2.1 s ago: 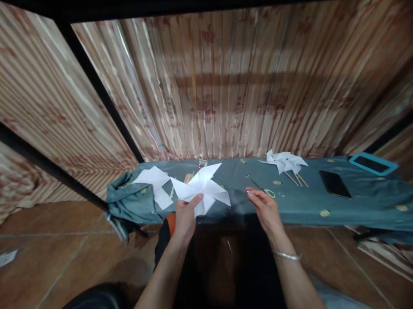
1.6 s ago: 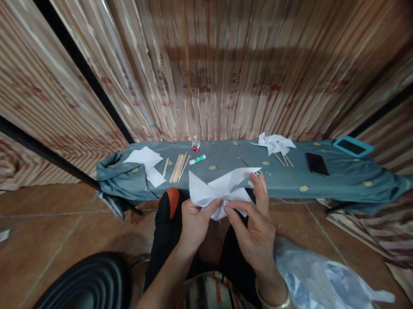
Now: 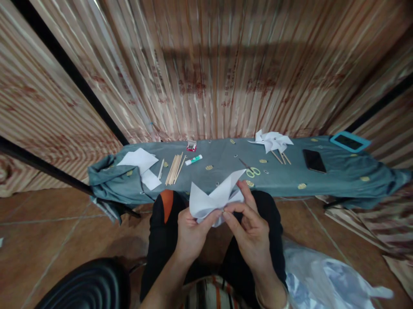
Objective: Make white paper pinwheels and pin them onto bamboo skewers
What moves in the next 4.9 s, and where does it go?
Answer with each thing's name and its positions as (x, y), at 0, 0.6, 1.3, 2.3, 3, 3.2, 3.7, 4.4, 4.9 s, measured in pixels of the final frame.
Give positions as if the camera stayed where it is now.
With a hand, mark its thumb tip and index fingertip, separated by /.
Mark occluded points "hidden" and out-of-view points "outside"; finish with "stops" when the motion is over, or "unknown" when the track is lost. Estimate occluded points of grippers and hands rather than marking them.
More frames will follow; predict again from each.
white paper pinwheel: (218, 200) (216, 201) (218, 204) (207, 184) (204, 182) (203, 182) (205, 182) stops
left hand: (221, 211)/(219, 208) (218, 209)/(214, 206) (218, 210)/(215, 209) (210, 185)/(206, 183) (205, 182)/(202, 181) (205, 182)/(202, 180) (206, 182)/(202, 180) (209, 184)/(205, 182) (209, 185)/(205, 183)
right hand: (225, 213)/(224, 215) (223, 210)/(239, 186) (221, 211)/(222, 209) (207, 185)/(208, 186) stops

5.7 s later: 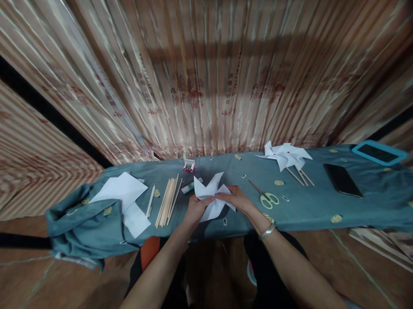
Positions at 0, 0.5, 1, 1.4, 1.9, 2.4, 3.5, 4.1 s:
white paper pinwheel: (214, 196) (212, 195) (213, 195) (212, 195) (215, 188) (218, 186) (240, 214) (249, 221)
bamboo skewer: hidden hidden hidden hidden hidden (175, 197) (220, 208) (225, 211)
metal thumbtack: hidden hidden (214, 196) (215, 193) (217, 189) (220, 187) hidden hidden
left hand: (217, 198)/(213, 195) (214, 197)/(212, 195) (214, 196)/(212, 194) (214, 197)/(213, 195) (188, 186)/(190, 186) (174, 196)/(180, 192) (224, 209)/(223, 209) (227, 212)/(226, 213)
right hand: (215, 197)/(217, 197) (213, 195)/(215, 197) (216, 195)/(215, 197) (214, 196)/(217, 197) (216, 190)/(220, 192) (221, 187)/(224, 189) (245, 212)/(239, 208) (250, 210)/(244, 213)

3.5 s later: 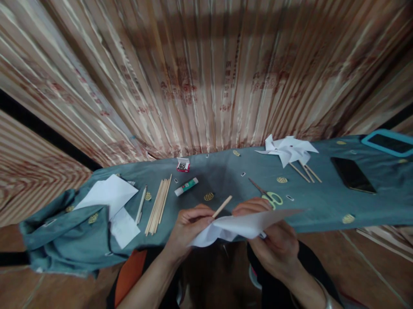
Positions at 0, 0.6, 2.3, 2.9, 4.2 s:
white paper pinwheel: (236, 227) (246, 235) (248, 222) (220, 213) (216, 220)
bamboo skewer: (213, 216) (219, 219) (223, 221) (207, 259) (215, 265)
left hand: (217, 218)/(217, 217) (221, 222)/(221, 222) (219, 230)/(225, 226) (221, 240)/(219, 235) (220, 257)/(225, 259)
right hand: (242, 222)/(233, 220) (247, 220)/(240, 225) (237, 211)/(232, 209) (217, 215)/(223, 215) (218, 224)/(220, 216)

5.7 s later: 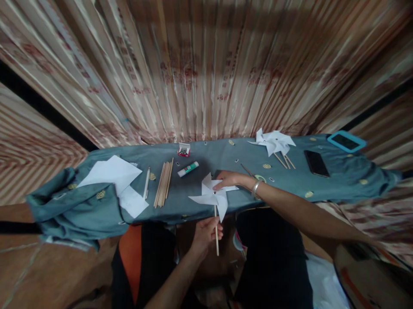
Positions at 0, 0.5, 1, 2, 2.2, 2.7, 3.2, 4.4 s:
white paper pinwheel: (214, 192) (214, 176) (214, 154) (220, 151) (221, 151) (215, 147) stops
bamboo skewer: (216, 224) (215, 206) (215, 180) (217, 176) (218, 175) (213, 171) (214, 173) (212, 169)
metal thumbtack: hidden (214, 174) (214, 153) (221, 150) (221, 150) (217, 145) stops
left hand: (222, 216)/(222, 223) (220, 198)/(220, 202) (220, 173)/(219, 178) (218, 175)/(217, 178) (220, 180)/(218, 180) (216, 177)/(214, 175) stops
right hand: (214, 191)/(220, 189) (232, 162)/(230, 163) (238, 159)/(235, 162) (215, 165)/(216, 167) (216, 163)/(217, 166) (223, 157)/(227, 167) (221, 160)/(222, 169) (226, 158)/(228, 166)

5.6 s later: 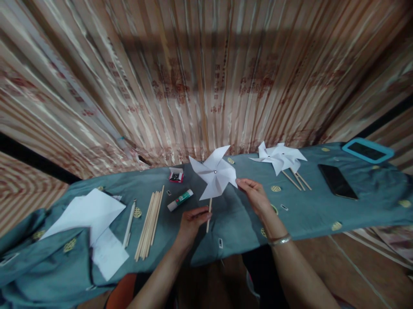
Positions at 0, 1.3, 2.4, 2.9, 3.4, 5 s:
right hand: (235, 180)/(235, 184) (233, 185)/(233, 195) (226, 190)/(228, 194) (215, 196)/(218, 201) (237, 180)/(236, 185) (214, 198)/(215, 198)

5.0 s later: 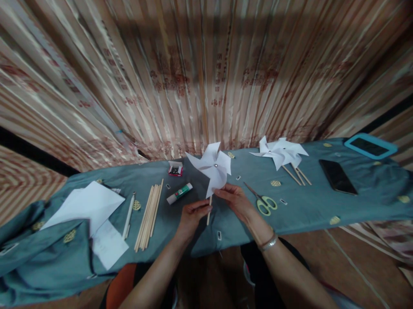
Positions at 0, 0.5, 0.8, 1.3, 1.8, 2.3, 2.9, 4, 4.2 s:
white paper pinwheel: (214, 166) (214, 166) (216, 167) (222, 174) (224, 175) (223, 178) (222, 179) (209, 198) (206, 200)
bamboo skewer: (210, 200) (210, 199) (212, 201) (215, 206) (213, 206) (212, 209) (210, 212) (188, 223) (186, 226)
metal thumbtack: (216, 166) (214, 164) (217, 166) (224, 173) (226, 176) (225, 178) (223, 179) (209, 201) (207, 203)
left hand: (214, 207)/(211, 202) (213, 207)/(209, 202) (215, 209)/(213, 204) (218, 217)/(215, 210) (214, 217)/(212, 212) (212, 218)/(212, 215) (212, 221)/(211, 219) (198, 204)/(192, 186) (202, 206)/(199, 191)
right hand: (214, 191)/(214, 191) (224, 184)/(226, 191) unknown

